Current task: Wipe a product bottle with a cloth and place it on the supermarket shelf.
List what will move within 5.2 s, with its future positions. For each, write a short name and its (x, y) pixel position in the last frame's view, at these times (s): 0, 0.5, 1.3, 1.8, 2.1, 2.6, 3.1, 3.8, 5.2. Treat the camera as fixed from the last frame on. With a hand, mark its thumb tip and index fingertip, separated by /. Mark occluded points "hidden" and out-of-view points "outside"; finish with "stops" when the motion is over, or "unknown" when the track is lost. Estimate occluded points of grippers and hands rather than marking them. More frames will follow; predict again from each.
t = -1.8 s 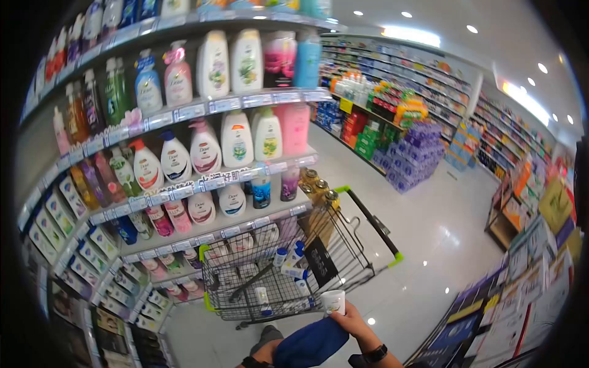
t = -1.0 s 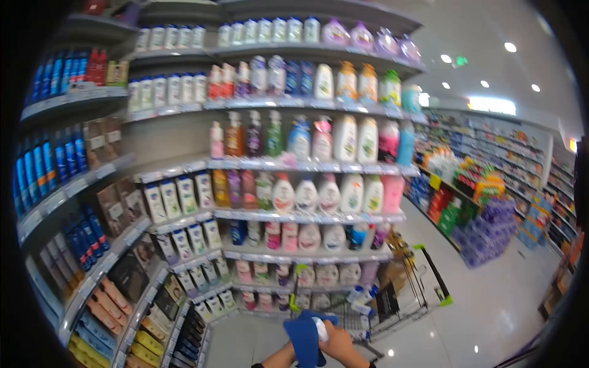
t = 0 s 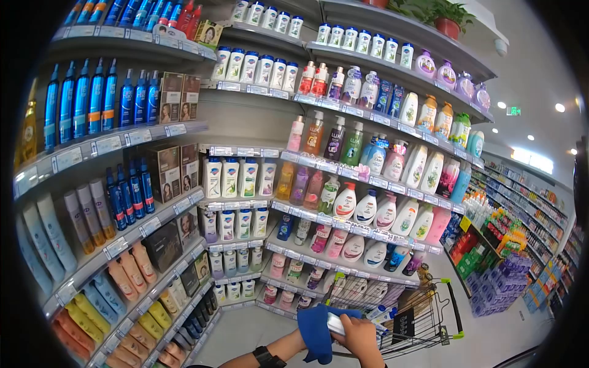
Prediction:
blue cleaning cloth: (316, 332) (302, 342) (283, 317) (291, 326) (283, 316) (297, 326) (297, 350) (290, 359) (321, 344)
white bottle with blue cap: (338, 325) (329, 335) (314, 321) (313, 313) (317, 320) (312, 299) (333, 328) (334, 345) (388, 324)
left hand: (340, 326)/(338, 314) (333, 349)/(333, 325) (310, 312)/(307, 306) (309, 328)/(306, 325) (305, 328)/(303, 325) (310, 328)/(307, 325) (315, 347)/(319, 343) (312, 353)/(316, 347) (334, 341)/(335, 334)
right hand: (333, 335)/(345, 323) (326, 347)/(316, 334) (316, 344)/(331, 325) (332, 331)/(312, 337) (324, 335)/(309, 327) (314, 335)/(321, 319) (317, 330)/(311, 320) (307, 357)/(299, 340) (376, 324)/(365, 320)

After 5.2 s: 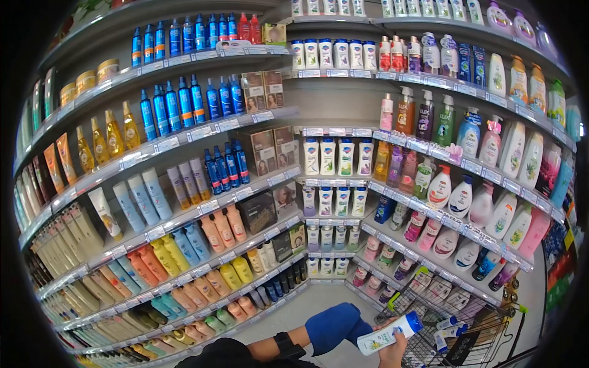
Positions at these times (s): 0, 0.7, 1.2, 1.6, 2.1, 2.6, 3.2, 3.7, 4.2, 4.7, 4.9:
blue cleaning cloth: (335, 327) (397, 336) (433, 301) (435, 307) (445, 315) (442, 321) (421, 327) (402, 337) (413, 330) (424, 321) (435, 309)
white bottle with blue cap: (389, 334) (431, 340) (465, 294) (458, 301) (459, 310) stops
white bottle with blue cap: hidden (408, 334) (408, 334) (408, 334) (408, 334) (408, 334) (408, 334) (408, 334) (408, 335) (431, 324) (443, 315)
left hand: (349, 329)/(354, 323) (405, 341)/(416, 330) (441, 305)/(444, 304) (444, 313)/(444, 313) (449, 319)/(452, 317) (444, 325)/(447, 323) (425, 334)/(425, 332) (410, 339)/(408, 342) (419, 336)/(416, 337) (426, 327)/(425, 326) (437, 318)/(436, 316)
right hand: (398, 331)/(392, 322) (416, 344)/(416, 339) (448, 309)/(454, 310) (440, 315)/(447, 313) (444, 322)/(447, 320) (445, 324)/(447, 322) (435, 341)/(438, 342) (405, 338)/(406, 342) (406, 338)/(405, 345) (427, 326)/(431, 330) (439, 319)/(445, 324)

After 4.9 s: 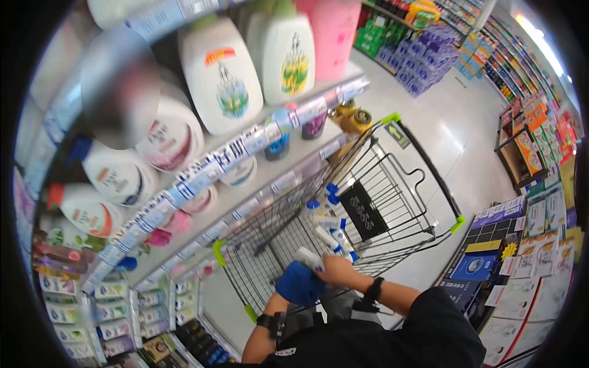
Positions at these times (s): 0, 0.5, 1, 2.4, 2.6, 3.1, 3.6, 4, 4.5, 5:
blue cleaning cloth: (299, 283) (277, 317) outside outside outside hidden hidden hidden hidden outside
white bottle with blue cap: (312, 260) (298, 308) outside outside hidden hidden outside outside outside outside
left hand: (317, 289)/(312, 285) (284, 303)/(300, 288) (300, 360)/(326, 343) unknown
right hand: (316, 272)/(326, 261) (304, 326)/(315, 304) outside/(350, 367) unknown

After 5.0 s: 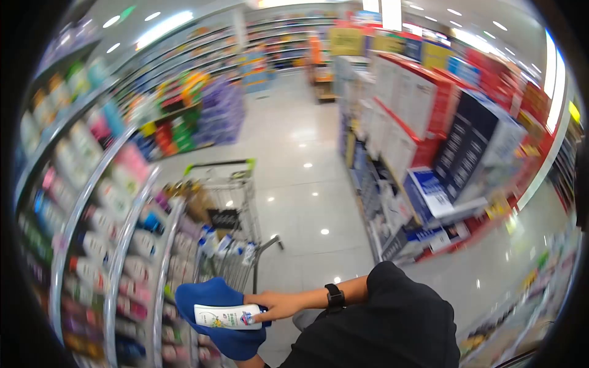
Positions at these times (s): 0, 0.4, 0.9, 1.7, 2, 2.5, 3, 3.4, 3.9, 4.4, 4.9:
blue cleaning cloth: (225, 328) (307, 275) (315, 282) (334, 214) (318, 230) (279, 222) (245, 224) (207, 222) (220, 223) (221, 243) (210, 251)
white bottle with blue cap: (231, 316) (309, 248) (319, 253) (340, 227) (327, 226) (290, 212) (242, 207) (217, 196) (213, 226) (209, 248) (206, 253)
left hand: (235, 307)/(253, 300) (320, 251)/(332, 257) (334, 264)/(342, 268) (341, 208)/(349, 209) (319, 218)/(328, 217) (278, 204)/(293, 209) (243, 212)/(247, 214) (203, 216)/(195, 223) (210, 220)/(206, 227) (208, 245)/(206, 250) (204, 248)/(203, 252)
right hand: (254, 321)/(249, 311) (316, 276)/(319, 251) (331, 272)/(333, 249) (359, 219)/(351, 206) (345, 218)/(340, 206) (299, 209)/(297, 197) (244, 203)/(237, 193) (212, 192)/(206, 184) (206, 219)/(201, 219) (202, 246)/(199, 244) (202, 250)/(196, 247)

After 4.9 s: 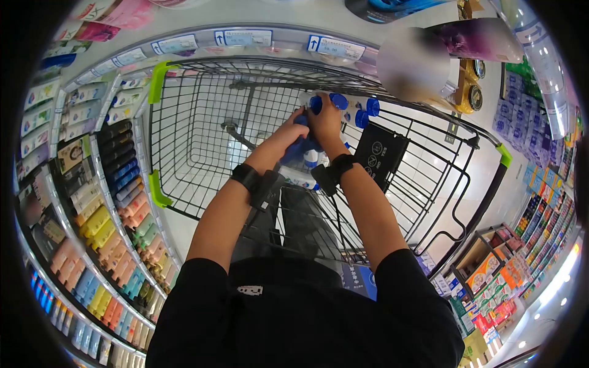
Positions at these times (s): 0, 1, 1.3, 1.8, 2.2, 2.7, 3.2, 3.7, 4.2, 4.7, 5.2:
blue cleaning cloth: (299, 144) (243, 168) (247, 168) (258, 165) (255, 189) (216, 291) (265, 359) outside outside outside outside
white bottle with blue cap: (312, 103) (322, 109) stops
white bottle with blue cap: (299, 178) (299, 179) (301, 179) (299, 171) (309, 173) hidden outside outside outside outside outside
left hand: (305, 134)/(306, 113) (281, 183)/(277, 177) (286, 183)/(280, 181) (291, 169)/(288, 151) (292, 211)/(282, 168) (203, 297)/(212, 239) outside/(286, 357) outside outside outside outside
right hand: (310, 109)/(321, 92) (308, 177)/(315, 181) (311, 182)/(315, 179) (310, 176)/(306, 179) (332, 156)/(327, 151) unknown

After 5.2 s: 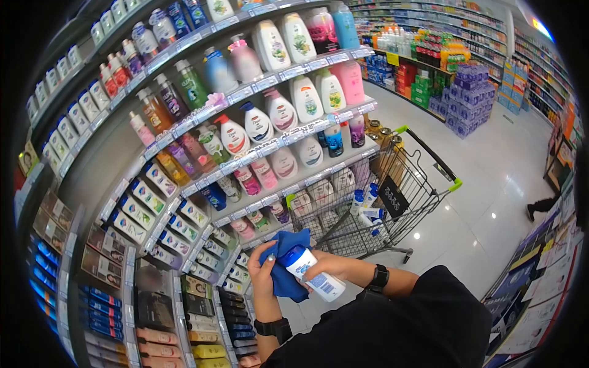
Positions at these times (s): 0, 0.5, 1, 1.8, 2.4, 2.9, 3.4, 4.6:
blue cleaning cloth: (285, 263) (291, 261) (311, 278) (308, 300) (305, 291) (305, 280) (307, 278) (353, 265)
white bottle with blue cap: (313, 273) (301, 247) (300, 256) (288, 259) (285, 261) (289, 257) (291, 256) (341, 236)
left hand: (272, 256)/(272, 242) (289, 261)/(276, 238) (327, 281)/(296, 246) (292, 282)/(285, 256) (293, 273)/(284, 252) (297, 266)/(283, 246) (294, 266)/(285, 245) (351, 244)/(336, 224)
right hand: (304, 278)/(297, 275) (297, 264)/(294, 246) (294, 265)/(291, 243) (304, 288)/(289, 258) (305, 277)/(296, 257) (309, 239)/(301, 239) (308, 248)/(295, 237) (355, 242)/(344, 229)

